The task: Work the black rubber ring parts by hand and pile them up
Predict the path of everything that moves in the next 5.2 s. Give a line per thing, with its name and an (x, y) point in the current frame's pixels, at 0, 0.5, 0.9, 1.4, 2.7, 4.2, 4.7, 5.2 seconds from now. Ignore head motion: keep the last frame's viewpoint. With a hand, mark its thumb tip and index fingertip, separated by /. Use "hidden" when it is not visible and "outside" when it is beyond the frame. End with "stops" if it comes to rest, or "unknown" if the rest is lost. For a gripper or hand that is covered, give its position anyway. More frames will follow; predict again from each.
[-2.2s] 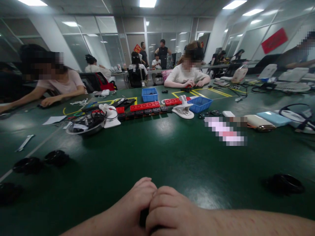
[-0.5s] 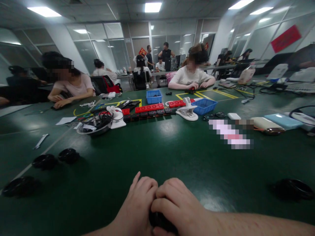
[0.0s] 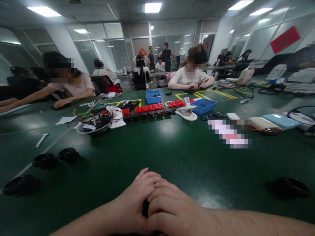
black rubber ring part: (152, 210) (158, 211) (156, 218) (160, 212) (156, 211) (161, 222) stops
left hand: (158, 232)/(172, 193) (162, 220)/(161, 198) (160, 234)/(172, 190) (162, 225)/(164, 198) (161, 227)/(167, 200) outside/(170, 186) (162, 228)/(168, 197) outside/(169, 187)
right hand: outside/(146, 229) (154, 219)/(151, 210) outside/(148, 224) (153, 223)/(149, 209) (161, 224)/(150, 218) outside/(149, 218) (153, 234)/(148, 216) outside/(146, 215)

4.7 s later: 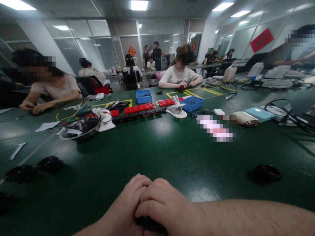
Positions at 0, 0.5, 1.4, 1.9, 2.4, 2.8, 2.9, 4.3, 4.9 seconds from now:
black rubber ring part: (149, 221) (150, 222) (148, 219) (149, 215) (146, 221) (150, 222) (149, 221) (148, 212) (151, 219)
left hand: (153, 228)/(158, 197) outside/(159, 186) (151, 233)/(163, 195) (153, 221)/(158, 191) (150, 235)/(162, 190) (153, 218)/(153, 200) (155, 218)/(149, 207) (153, 222)/(153, 201) (153, 231)/(158, 189)
right hand: outside/(136, 219) outside/(133, 218) (138, 233)/(134, 227) (138, 234)/(139, 211) (140, 234)/(133, 231) outside/(138, 213) outside/(140, 211) (146, 224)/(138, 210) outside/(136, 211)

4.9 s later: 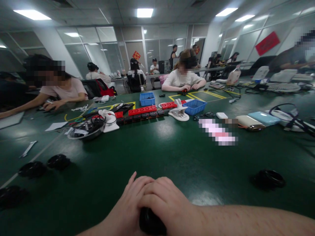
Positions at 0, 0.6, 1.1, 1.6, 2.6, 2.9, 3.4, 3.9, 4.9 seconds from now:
black rubber ring part: (152, 218) (144, 212) (154, 222) (147, 214) (146, 211) (146, 213) (149, 207) (148, 208) (153, 200)
left hand: (154, 230)/(159, 189) (156, 233)/(163, 201) (154, 224)/(157, 193) (157, 233)/(161, 204) (148, 224)/(158, 209) (147, 229)/(162, 206) outside/(146, 189) (154, 221)/(150, 200) (156, 216)/(152, 194)
right hand: outside/(138, 208) (146, 234)/(137, 232) outside/(138, 214) (146, 231)/(139, 228) (147, 229)/(142, 221) outside/(140, 226) (155, 192)/(152, 181) (144, 233)/(151, 200) (147, 216)/(151, 193)

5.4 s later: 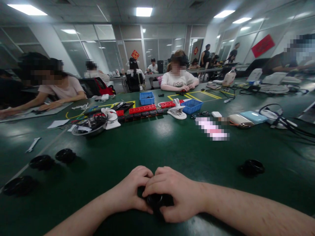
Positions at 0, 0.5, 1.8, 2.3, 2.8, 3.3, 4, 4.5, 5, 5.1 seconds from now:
black rubber ring part: (155, 197) (156, 185) (155, 194) (152, 194) (155, 190) (154, 191) (156, 190) (154, 195) (156, 190) (156, 190)
left hand: (155, 212)/(157, 195) (159, 203)/(156, 179) (160, 207)/(153, 186) (152, 205)/(160, 186) (161, 215)/(154, 169) (155, 203)/(159, 185) (162, 202)/(158, 184) (151, 207)/(155, 194) (160, 204)/(157, 182) (159, 200)/(156, 187)
right hand: (160, 214)/(145, 202) (153, 198)/(150, 178) (152, 208)/(145, 191) (160, 206)/(143, 200) (152, 208)/(147, 190) (156, 206)/(147, 191) (152, 208)/(150, 185) (158, 209)/(143, 199) (151, 205)/(152, 184) (151, 206)/(152, 184)

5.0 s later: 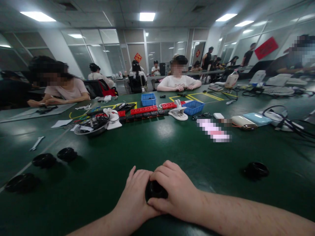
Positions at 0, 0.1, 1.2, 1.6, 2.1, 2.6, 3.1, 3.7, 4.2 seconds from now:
black rubber ring part: (156, 191) (155, 191) (154, 197) (154, 206) (153, 192) (152, 203) (154, 191) (153, 201) (153, 190)
left hand: (159, 206)/(156, 183) (158, 202)/(156, 188) (159, 204)/(153, 193) (151, 220)/(161, 191) (154, 201)/(153, 188) (151, 218)/(159, 190) (156, 205)/(156, 188) (154, 223)/(162, 185) (151, 198)/(151, 186)
right hand: (150, 206)/(151, 185) (150, 207)/(151, 185) (150, 214)/(148, 192) (156, 221)/(143, 212) (151, 206)/(147, 187) (152, 218)/(142, 209) (151, 209)/(150, 185) (155, 220)/(141, 204) (151, 205)/(147, 185)

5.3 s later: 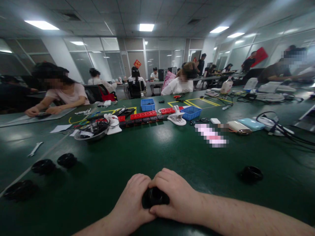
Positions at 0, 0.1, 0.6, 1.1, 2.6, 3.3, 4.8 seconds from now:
black rubber ring part: (155, 197) (155, 199) (156, 206) (156, 203) (155, 203) (155, 196) (157, 203)
left hand: (156, 208)/(155, 194) (153, 210)/(156, 197) (160, 232)/(161, 187) (153, 214)/(159, 197) (150, 216)/(159, 199) (158, 208)/(157, 193) (164, 235)/(160, 181)
right hand: (152, 216)/(150, 191) (154, 216)/(149, 196) (154, 222)/(146, 199) (156, 219)/(148, 199) (159, 217)/(145, 204) (154, 214)/(149, 191) (152, 227)/(151, 199)

